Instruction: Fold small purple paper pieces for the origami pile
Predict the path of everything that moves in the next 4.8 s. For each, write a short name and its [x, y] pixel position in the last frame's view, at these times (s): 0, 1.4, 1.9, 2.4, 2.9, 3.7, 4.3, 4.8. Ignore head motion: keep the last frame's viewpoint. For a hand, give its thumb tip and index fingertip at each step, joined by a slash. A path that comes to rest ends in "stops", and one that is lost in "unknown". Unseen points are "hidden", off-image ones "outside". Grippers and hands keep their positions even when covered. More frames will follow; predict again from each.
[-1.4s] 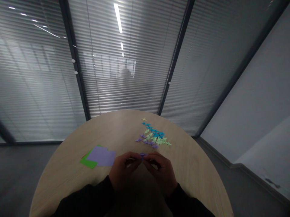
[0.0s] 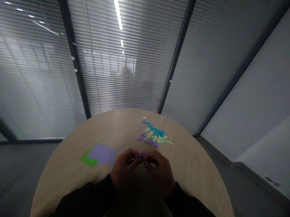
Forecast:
left hand: [143, 158]/[139, 158] [145, 161]/[145, 160] [140, 155]/[141, 157] [141, 156]/[141, 158] [142, 157]/[144, 155] [142, 159]/[143, 155] [143, 159]/[142, 156] [143, 158]/[143, 159]

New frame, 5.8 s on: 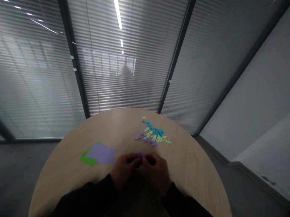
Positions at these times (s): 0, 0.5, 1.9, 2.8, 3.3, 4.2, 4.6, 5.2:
left hand: [143, 158]/[145, 158] [142, 156]/[142, 156] [146, 161]/[146, 162] [145, 161]/[141, 156] [143, 157]/[142, 157] [141, 155]/[140, 156] stops

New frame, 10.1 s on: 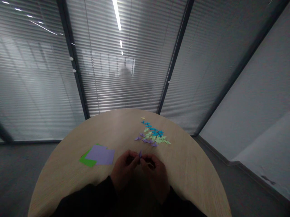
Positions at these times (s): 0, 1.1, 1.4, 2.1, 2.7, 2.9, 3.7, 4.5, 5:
left hand: [141, 157]/[138, 158] [142, 160]/[140, 160] [142, 159]/[140, 160] [142, 160]/[141, 160] [143, 163]/[139, 160] [143, 163]/[138, 160] [143, 161]/[141, 160] [140, 159]/[138, 160] [140, 159]/[137, 161]
right hand: [142, 158]/[141, 159] [143, 161]/[144, 163] [143, 160]/[145, 160] [142, 163]/[143, 161] [144, 164]/[145, 162] [145, 164]/[146, 164] [143, 158]/[141, 162] [140, 170]/[138, 164] [140, 169]/[137, 166]

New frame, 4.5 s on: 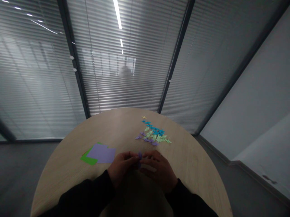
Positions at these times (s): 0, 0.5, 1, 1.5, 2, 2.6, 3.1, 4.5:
right hand: [141, 169]/[139, 163] [140, 168]/[137, 165] [145, 160]/[143, 161] [145, 156]/[145, 155] [143, 157]/[142, 160] [141, 156]/[141, 158] [142, 157]/[145, 157] [142, 157]/[143, 157]

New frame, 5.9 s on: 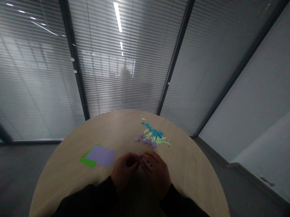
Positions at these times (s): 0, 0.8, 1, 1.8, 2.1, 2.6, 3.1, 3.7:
small folded purple paper: [140, 158] [139, 155] [139, 155] [141, 160] [142, 162] [143, 163] [142, 166] [141, 164]
left hand: [141, 162]/[140, 160] [140, 159]/[137, 156] [139, 157]/[138, 154] [139, 162]/[138, 156] [140, 165]/[140, 157] [141, 168]/[140, 163] [143, 170]/[142, 168] [141, 164]/[139, 164]
right hand: [143, 160]/[141, 157] [140, 165]/[137, 164] [140, 166]/[137, 163] [142, 156]/[141, 163] [143, 157]/[142, 162] [144, 157]/[143, 163] [143, 159]/[142, 164] [142, 159]/[141, 165]

